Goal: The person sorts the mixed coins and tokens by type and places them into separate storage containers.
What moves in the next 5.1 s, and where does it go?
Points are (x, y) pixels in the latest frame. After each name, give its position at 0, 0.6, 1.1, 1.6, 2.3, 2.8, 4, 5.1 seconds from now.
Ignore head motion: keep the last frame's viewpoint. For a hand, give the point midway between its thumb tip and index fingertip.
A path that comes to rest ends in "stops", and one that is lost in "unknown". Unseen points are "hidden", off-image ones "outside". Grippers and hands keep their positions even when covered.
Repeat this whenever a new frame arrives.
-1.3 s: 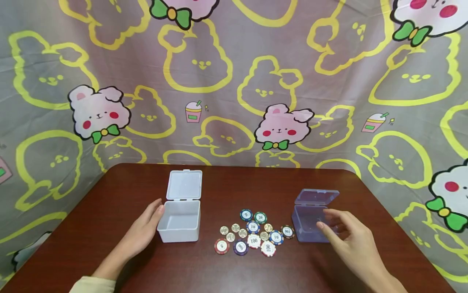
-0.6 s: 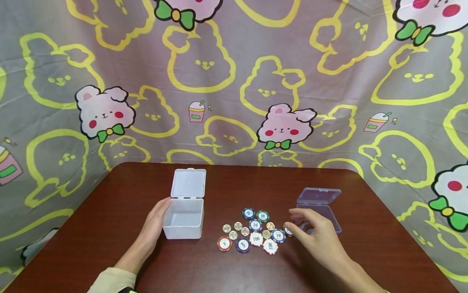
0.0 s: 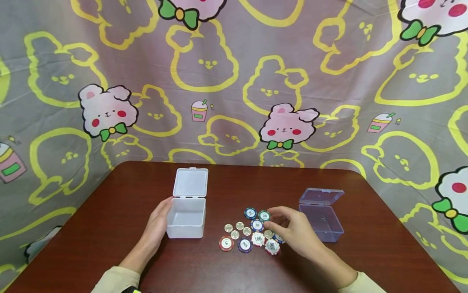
gold coin: (246, 231) (246, 231) (246, 232) (245, 232) (246, 232) (245, 232) (246, 231) (208, 213)
right hand: (265, 220) (245, 227) (244, 232) (246, 233) (246, 232) (247, 232) (248, 230) (211, 213)

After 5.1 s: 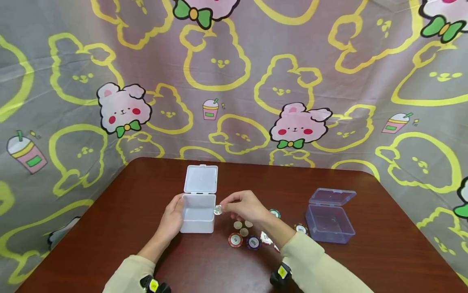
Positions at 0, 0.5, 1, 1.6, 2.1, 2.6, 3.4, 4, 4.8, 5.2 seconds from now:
gold coin: (218, 210) (203, 208) (200, 208) (208, 219) stops
right hand: (221, 210) (205, 208) (202, 208) (211, 206) (226, 218) (240, 231) (241, 230) (244, 232) stops

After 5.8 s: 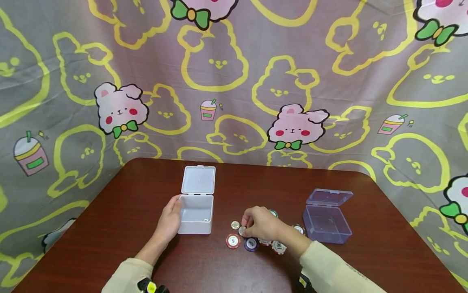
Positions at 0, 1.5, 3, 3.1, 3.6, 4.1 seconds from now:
gold coin: (242, 231) (227, 215) (200, 206) (199, 206) hidden hidden
right hand: (243, 231) (229, 217) (203, 206) (202, 206) (209, 205) (227, 218)

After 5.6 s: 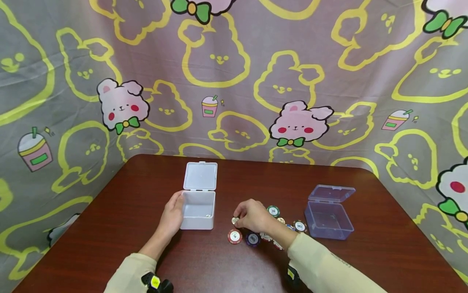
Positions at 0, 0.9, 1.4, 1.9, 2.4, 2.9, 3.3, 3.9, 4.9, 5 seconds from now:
gold coin: (235, 221) (235, 220) (235, 221) (234, 221) (228, 214) (217, 209) (209, 204) (200, 202) hidden hidden
right hand: (235, 222) (235, 222) (236, 223) (234, 223) (228, 215) (217, 209) (210, 204) (202, 203) (228, 205) (233, 208)

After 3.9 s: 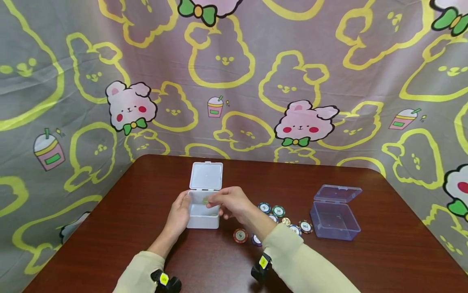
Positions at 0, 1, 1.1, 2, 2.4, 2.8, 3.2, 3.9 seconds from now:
right hand: (208, 202) (234, 205) (238, 207) (254, 218) stops

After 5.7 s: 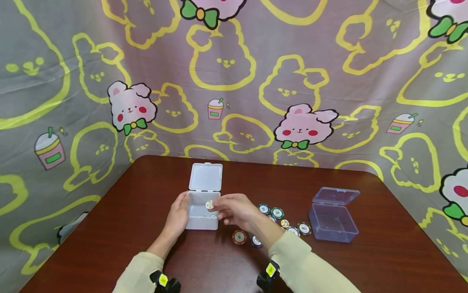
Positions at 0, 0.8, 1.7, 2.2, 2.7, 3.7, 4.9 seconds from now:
gold coin: (210, 205) (194, 213) stops
gold coin: (284, 223) (284, 223) hidden hidden (285, 223) (285, 222) (268, 222)
right hand: (211, 205) (209, 203) (244, 216) (273, 220) (284, 224) (285, 223) (268, 222)

